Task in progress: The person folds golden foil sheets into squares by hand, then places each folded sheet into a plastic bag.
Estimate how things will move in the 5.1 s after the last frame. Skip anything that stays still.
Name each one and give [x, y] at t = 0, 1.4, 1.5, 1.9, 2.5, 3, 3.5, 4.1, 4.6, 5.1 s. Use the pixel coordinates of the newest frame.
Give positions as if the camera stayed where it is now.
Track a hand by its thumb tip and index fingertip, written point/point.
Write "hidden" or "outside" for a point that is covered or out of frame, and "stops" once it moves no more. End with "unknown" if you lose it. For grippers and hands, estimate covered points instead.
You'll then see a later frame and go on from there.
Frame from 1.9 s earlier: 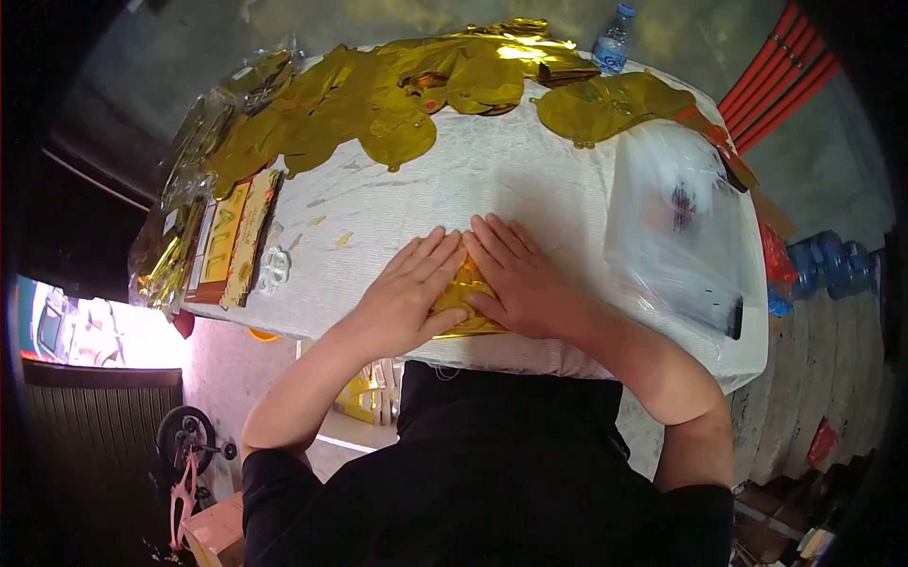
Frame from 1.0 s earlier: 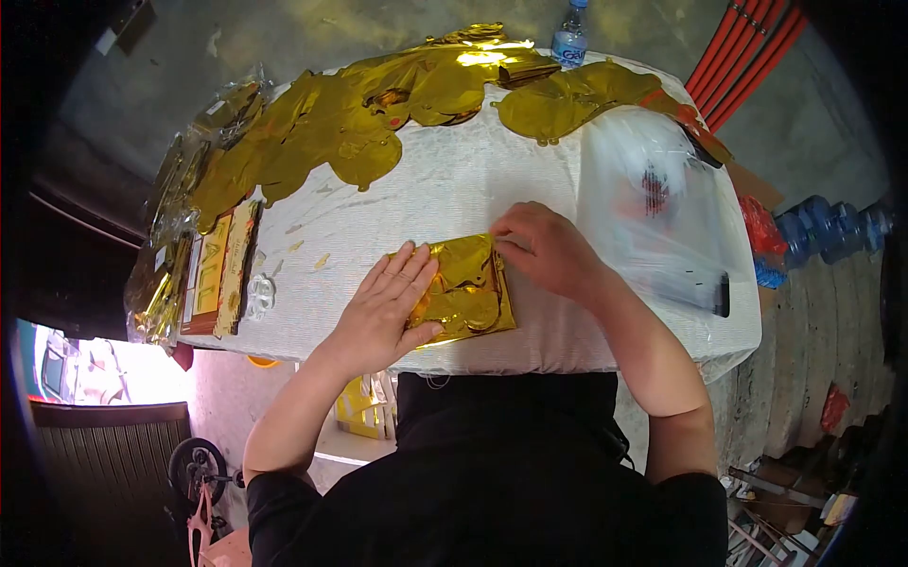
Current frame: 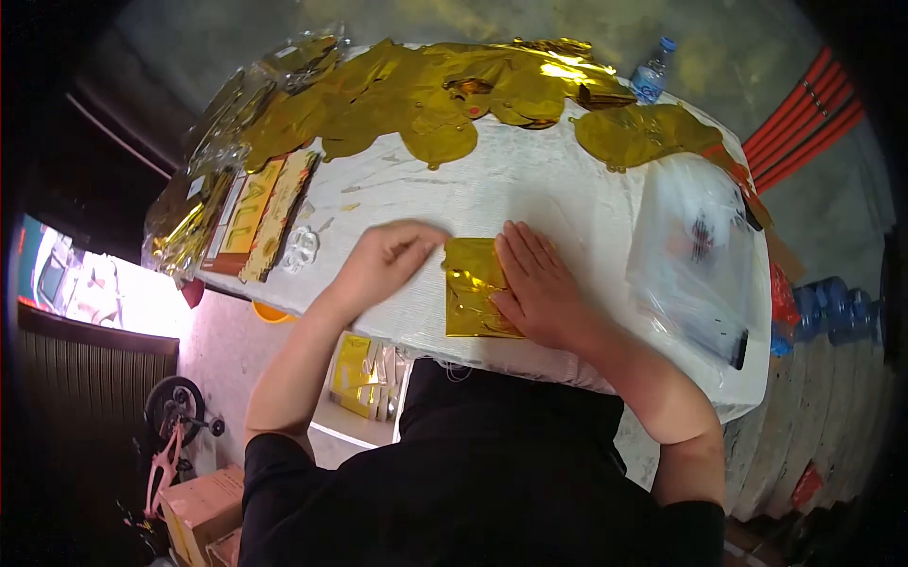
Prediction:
left hand: [436, 259]/[449, 253] [449, 254]/[451, 245] [451, 255]/[448, 246] [446, 256]/[454, 248] [451, 262]/[455, 251] [448, 265]/[445, 259] [430, 270]/[451, 262] [424, 279]/[455, 264] [427, 282]/[457, 263] [426, 307]/[457, 280]

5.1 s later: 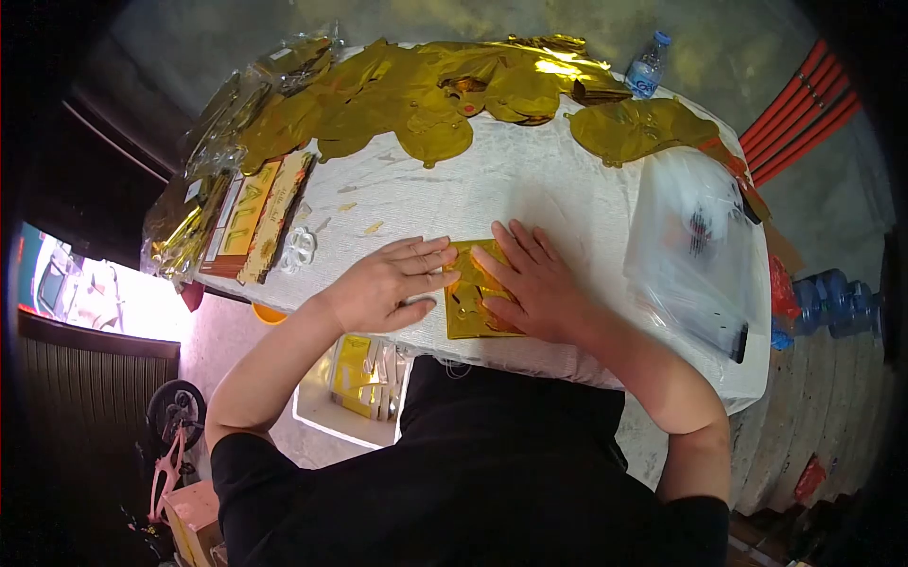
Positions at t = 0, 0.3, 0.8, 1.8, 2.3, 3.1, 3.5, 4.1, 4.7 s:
folded gold foil sheet: [490, 289] [494, 336] [505, 327] [538, 198] [545, 197] stops
printed cardboard backing card: [250, 214] [250, 214] [250, 214] [250, 214] [250, 214] [250, 214] [250, 214] [257, 202] [246, 189]
left hand: [424, 305]/[454, 277] [441, 367]/[454, 324] [440, 334]/[448, 319] [496, 237]/[501, 249] [497, 239]/[505, 248] [287, 227]/[277, 220] [291, 211]/[280, 209] [309, 165]/[295, 137] [246, 139]/[240, 144]
right hand: [489, 304]/[481, 251] [492, 353]/[478, 295] [580, 256]/[566, 224] [535, 245]/[529, 243] [532, 255]/[530, 247] [542, 259]/[537, 248] stops

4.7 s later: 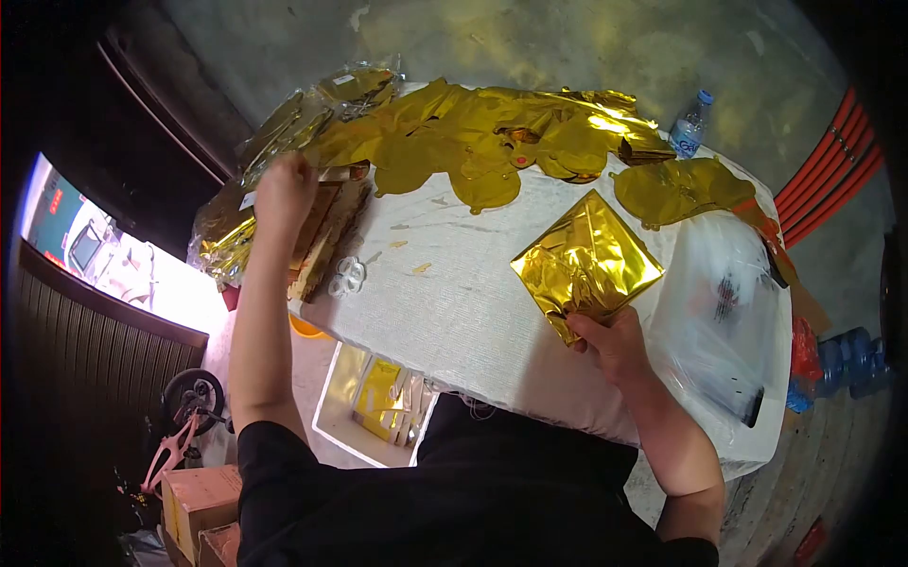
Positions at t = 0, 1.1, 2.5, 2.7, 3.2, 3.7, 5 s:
folded gold foil sheet: [587, 262] [583, 260] [561, 268] [557, 270] [562, 269] [588, 259] [540, 317]
printed cardboard backing card: [305, 213] [522, 320] [516, 329] [518, 330] [527, 326] stops
left hand: [309, 165]/[302, 168] [496, 264]/[490, 233] [480, 294]/[479, 273] [482, 293]/[480, 273] [402, 271]/[402, 265] [355, 267]/[349, 261] [485, 313]/[489, 295]
right hand: [569, 319]/[569, 307] [562, 313]/[563, 310] [547, 321]/[547, 324] [545, 324]/[547, 326] [548, 323]/[548, 321] [564, 315]/[563, 313] [552, 357]/[545, 350]

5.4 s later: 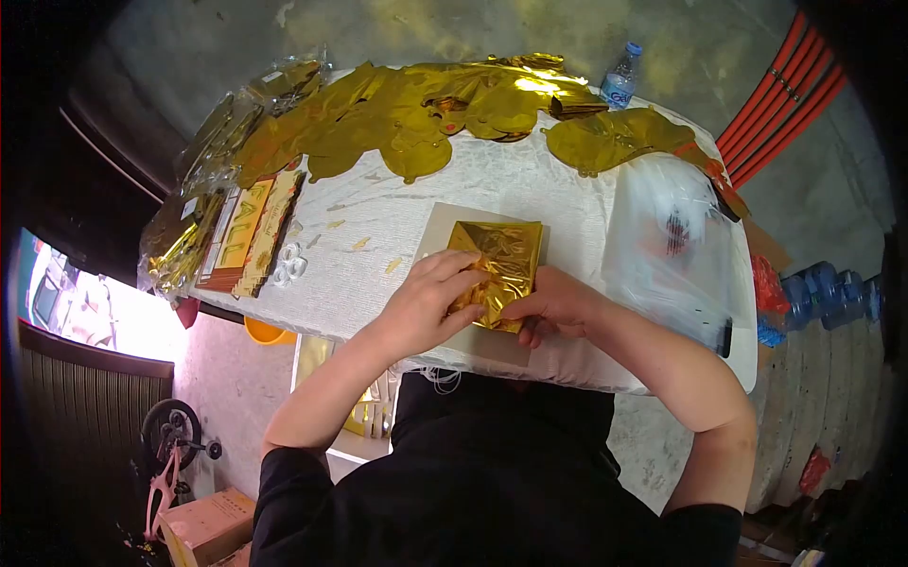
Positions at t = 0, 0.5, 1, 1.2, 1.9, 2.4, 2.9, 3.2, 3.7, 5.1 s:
left hand: [477, 312]/[484, 276] [480, 310]/[486, 274] [483, 307]/[488, 272] [485, 306]/[490, 272] [501, 235]/[508, 221] [504, 236]/[509, 232] [505, 234]/[507, 231] [512, 231]/[514, 228] [510, 237]/[511, 233] [510, 232]/[513, 221]
right hand: [503, 314]/[497, 304] [519, 303]/[522, 296] [501, 323]/[509, 267] [500, 326]/[511, 259] [502, 324]/[514, 254] [500, 329]/[512, 260] [498, 330]/[511, 261] [498, 330]/[511, 261] [499, 329]/[511, 261] [502, 334]/[524, 244]

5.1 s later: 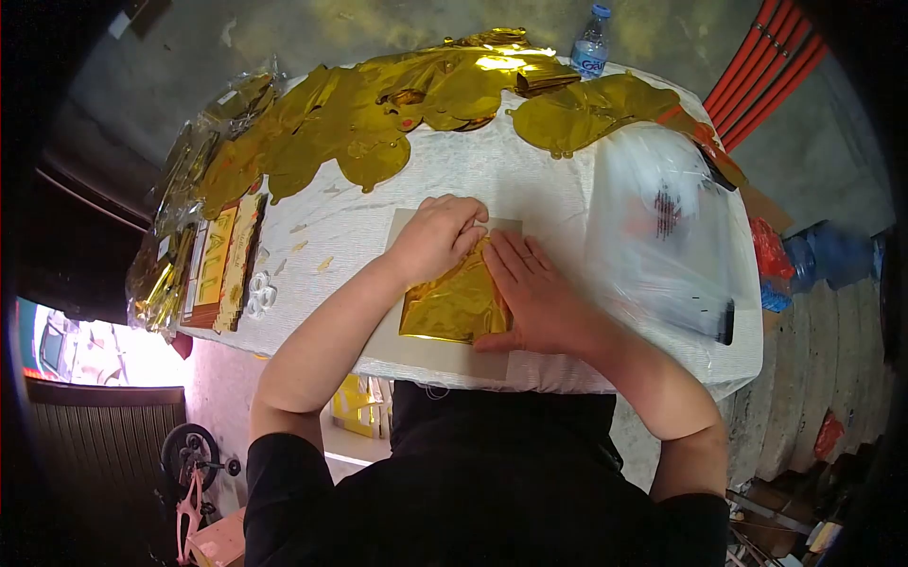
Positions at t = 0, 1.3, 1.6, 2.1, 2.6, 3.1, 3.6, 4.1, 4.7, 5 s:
left hand: [477, 232]/[479, 220] [462, 243]/[459, 230] [459, 246]/[454, 232] [456, 246]/[461, 236] [455, 244]/[460, 233] [455, 254]/[468, 238] [459, 248]/[459, 236] [456, 247]/[453, 227] [467, 230]/[461, 232] [462, 236]/[460, 234]

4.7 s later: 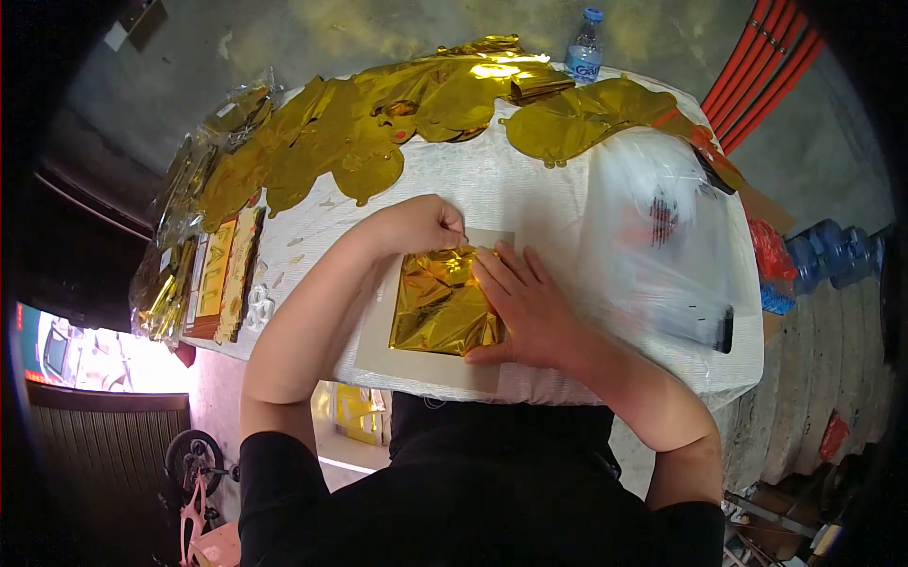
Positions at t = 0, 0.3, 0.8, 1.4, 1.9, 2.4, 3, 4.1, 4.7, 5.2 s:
left hand: [459, 243]/[454, 244] [455, 249]/[453, 246] [458, 254]/[455, 251] [459, 254]/[458, 249] [461, 255]/[459, 253] [460, 255]/[462, 247] [459, 252]/[462, 248] [450, 300]/[453, 271] [466, 344]/[473, 290] [466, 346]/[474, 293]

